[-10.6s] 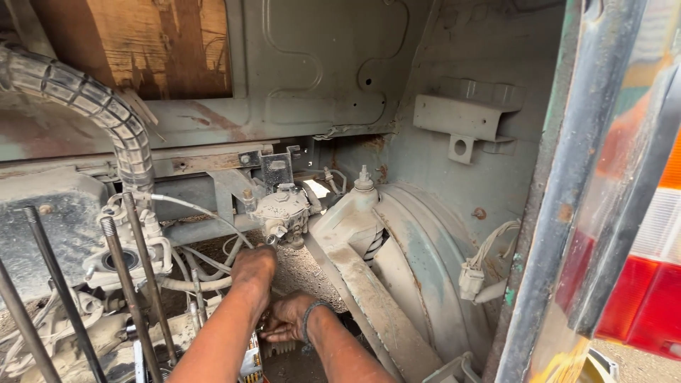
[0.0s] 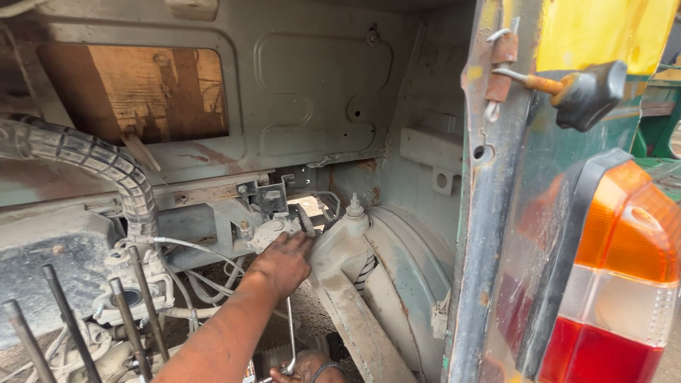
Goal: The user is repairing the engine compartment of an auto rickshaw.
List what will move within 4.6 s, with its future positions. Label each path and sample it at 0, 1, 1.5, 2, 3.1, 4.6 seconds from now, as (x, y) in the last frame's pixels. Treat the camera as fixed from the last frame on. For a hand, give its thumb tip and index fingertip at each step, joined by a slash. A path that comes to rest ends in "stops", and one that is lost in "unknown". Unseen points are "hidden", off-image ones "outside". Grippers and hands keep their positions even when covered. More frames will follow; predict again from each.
L-shaped metal socket wrench: (291, 332) (282, 336) (303, 341) (321, 344) (314, 363) hidden
left hand: (276, 278)/(300, 268) (301, 254)/(297, 260) (319, 310)/(319, 308) (284, 354)/(289, 338) (281, 368)/(290, 347) (282, 361)/(283, 350)
right hand: (286, 366)/(281, 368) (271, 366)/(280, 361) (268, 354)/(263, 350) (293, 359)/(287, 357) (299, 353)/(292, 364) unknown

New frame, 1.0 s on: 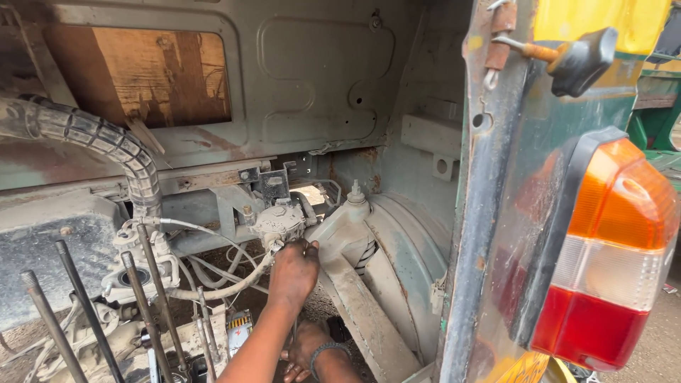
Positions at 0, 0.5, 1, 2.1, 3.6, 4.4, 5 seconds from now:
L-shaped metal socket wrench: (295, 324) (315, 329) (332, 333) (327, 350) hidden hidden hidden
left hand: (314, 243)/(310, 249) (332, 298)/(332, 296) (297, 342)/(302, 326) (294, 355)/(303, 334) (295, 348)/(295, 338) (289, 349)/(295, 338) (284, 360)/(295, 343)
right hand: (283, 353)/(292, 349) (280, 342)/(275, 337) (304, 347)/(299, 345) (311, 341)/(305, 351) unknown

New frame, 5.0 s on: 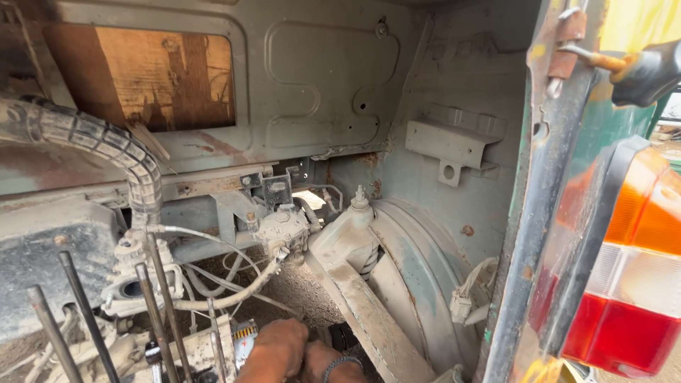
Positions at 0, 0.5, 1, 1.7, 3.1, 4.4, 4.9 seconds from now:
left hand: (282, 367)/(292, 348) (289, 360)/(290, 341) (294, 359)/(293, 337) (287, 360)/(290, 340) (288, 357)/(288, 338) (287, 357)/(289, 344) (290, 369)/(290, 349)

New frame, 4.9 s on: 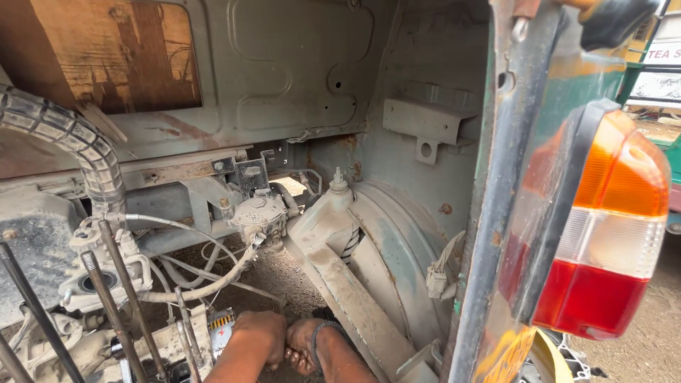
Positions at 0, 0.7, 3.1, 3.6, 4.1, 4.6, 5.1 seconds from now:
L-shaped metal socket wrench: (293, 353) (281, 349) hidden hidden (282, 341) (287, 339) hidden
right hand: (281, 348)/(282, 354) (276, 327)/(274, 340) unknown

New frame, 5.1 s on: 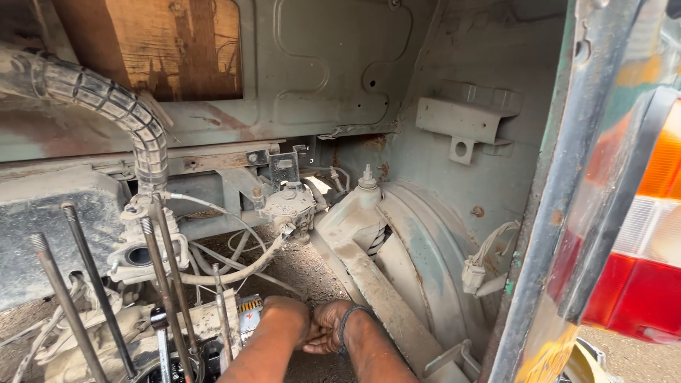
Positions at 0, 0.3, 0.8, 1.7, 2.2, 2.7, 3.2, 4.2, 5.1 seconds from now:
left hand: (293, 347)/(288, 332) (288, 340)/(284, 326) (290, 337)/(285, 324) (291, 344)/(294, 330) (297, 342)/(296, 328) (297, 341)/(298, 329) (298, 340)/(300, 326) (306, 340)/(304, 323) (299, 343)/(297, 328)
right hand: (309, 333)/(303, 333) (310, 328)/(312, 345) (311, 328)/(308, 337) (316, 327)/(313, 338) (310, 330)/(313, 341) (317, 324)/(318, 337) (321, 327)/(319, 328) (316, 330)/(312, 335) (315, 332)/(315, 339)

